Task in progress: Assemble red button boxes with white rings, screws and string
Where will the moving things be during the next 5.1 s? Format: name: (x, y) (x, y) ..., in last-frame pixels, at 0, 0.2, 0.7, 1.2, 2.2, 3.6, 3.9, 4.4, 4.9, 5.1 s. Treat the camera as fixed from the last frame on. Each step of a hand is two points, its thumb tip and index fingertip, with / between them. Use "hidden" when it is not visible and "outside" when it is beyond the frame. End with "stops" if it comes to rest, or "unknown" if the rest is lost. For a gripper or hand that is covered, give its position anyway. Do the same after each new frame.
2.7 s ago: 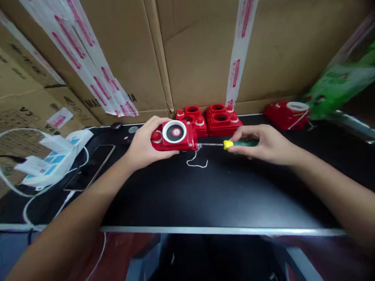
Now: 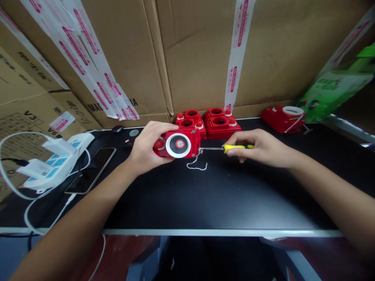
right hand: (227, 156)/(227, 153) (225, 155)/(220, 150) (228, 150)/(224, 152) (229, 150)/(228, 155) (226, 154)/(223, 154) (226, 154)/(228, 145) (225, 158)/(228, 146) (227, 152)/(227, 149) (228, 153)/(223, 147) (226, 159)/(222, 151)

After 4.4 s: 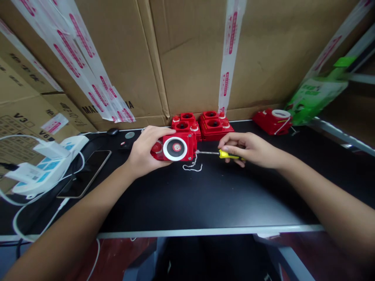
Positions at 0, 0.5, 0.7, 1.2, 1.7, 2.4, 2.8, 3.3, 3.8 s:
red button box with white ring: (174, 148) (175, 148) (176, 149) (173, 144) (175, 150) (171, 140) (179, 148) stops
green and yellow screwdriver: (225, 155) (225, 153) (225, 156) (226, 150) (226, 150) (236, 142) (231, 161) (228, 166) (224, 167)
white string: (190, 167) (190, 167) (191, 167) (191, 166) (191, 167) (189, 164) (197, 168) (201, 173) (201, 173)
left hand: (177, 157)/(176, 133) (177, 157)/(177, 133) (178, 158)/(178, 134) (178, 159)/(172, 132) (178, 158)/(178, 134) (176, 153)/(170, 130) (182, 163)/(179, 137) (183, 167)/(180, 137) (186, 166)/(179, 137)
right hand: (220, 153)/(221, 150) (222, 154)/(217, 148) (219, 159)/(216, 152) (221, 152)/(225, 151) (223, 159)/(220, 151) (232, 148)/(232, 142) (221, 162)/(205, 155) (218, 167)/(204, 161) (211, 167)/(203, 158)

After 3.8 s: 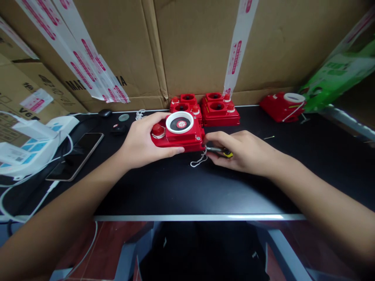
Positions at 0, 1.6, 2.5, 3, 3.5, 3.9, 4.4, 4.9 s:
red button box with white ring: (178, 131) hidden (147, 166) stops
green and yellow screwdriver: (225, 153) (272, 130) (243, 130) (247, 130) (240, 135) stops
white string: (200, 159) (204, 132) (198, 152) (198, 151) (198, 151) (197, 152) (200, 142) (189, 147)
small T-shaped metal hammer: hidden hidden hidden (146, 128) (143, 130) (147, 133) (141, 111) (174, 118)
right hand: (211, 154)/(203, 143) (244, 114)/(252, 128) (219, 137)/(224, 140) (233, 134)/(231, 133) (228, 139)/(226, 137) (223, 142)/(223, 143) (225, 111)/(231, 115) (210, 105)/(218, 116)

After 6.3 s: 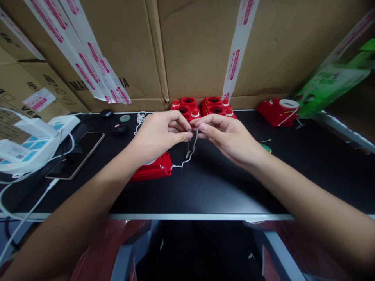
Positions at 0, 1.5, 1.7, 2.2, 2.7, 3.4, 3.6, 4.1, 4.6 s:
white string: (192, 153) (196, 160) (196, 160) (193, 162) (186, 159) (184, 159) (182, 162) (180, 164) (192, 139)
small T-shaped metal hammer: (189, 148) (191, 149) (192, 150) (197, 147) (193, 143) (197, 139) hidden hidden hidden
left hand: (193, 138)/(190, 132) (195, 141)/(190, 143) (195, 142)/(191, 143) (195, 142)/(192, 145) (198, 141)/(197, 141) (194, 139)/(196, 140) (191, 140)/(194, 142) (186, 142)/(190, 145) (184, 145)/(183, 143)
right hand: (198, 127)/(196, 127) (191, 137)/(208, 133) (191, 137)/(210, 134) (194, 151)/(202, 136) (194, 144)/(204, 145) (200, 140)/(207, 140) (198, 143)/(203, 143) (194, 140)/(195, 145) (198, 132)/(200, 141)

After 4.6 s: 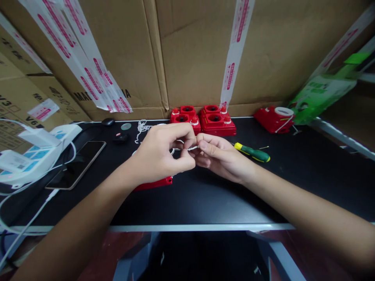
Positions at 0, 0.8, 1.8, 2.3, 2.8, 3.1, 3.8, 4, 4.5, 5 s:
white string: (192, 148) (185, 157) (190, 158) (183, 155) (182, 155) (182, 156) (183, 152) (185, 150) (195, 144) (195, 141)
small T-shaped metal hammer: hidden (186, 152) (202, 154) (193, 158) (189, 158) (190, 170) (198, 172) stops
left hand: (185, 155)/(184, 154) (185, 118)/(175, 116) (200, 149)/(199, 146) (198, 130)/(197, 134) (199, 132)/(197, 126) (199, 132)/(197, 125) (200, 133)/(200, 123) (200, 141)/(206, 125) (201, 151)/(213, 135) (201, 146)/(200, 141)
right hand: (197, 143)/(200, 151) (187, 151)/(190, 159) (200, 130)/(200, 133) (193, 139)/(196, 142) (196, 139)/(194, 141) (185, 162)/(187, 168) (190, 157)/(194, 162) (203, 133)/(197, 130) (199, 135)/(205, 138) (205, 129)/(210, 135)

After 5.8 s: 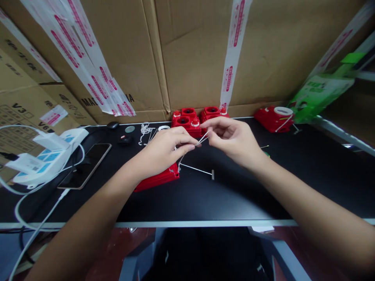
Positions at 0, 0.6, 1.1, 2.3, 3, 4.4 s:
red button box with white ring: (157, 174) (157, 174) (172, 164) (168, 168) stops
white string: (200, 140) (196, 147) (191, 144) (193, 154) (191, 155) (190, 153)
small T-shaped metal hammer: (199, 170) (199, 170) (207, 168) (209, 175) stops
left hand: (195, 146)/(201, 147) (197, 152)/(199, 153) (194, 135)/(193, 135) (197, 155)/(191, 157) (198, 152)/(194, 153) (198, 144)/(196, 152)
right hand: (205, 136)/(202, 130) (201, 139)/(199, 140) (200, 145)/(196, 149) (197, 151)/(197, 151) (199, 146)/(197, 149) (197, 143)/(195, 144)

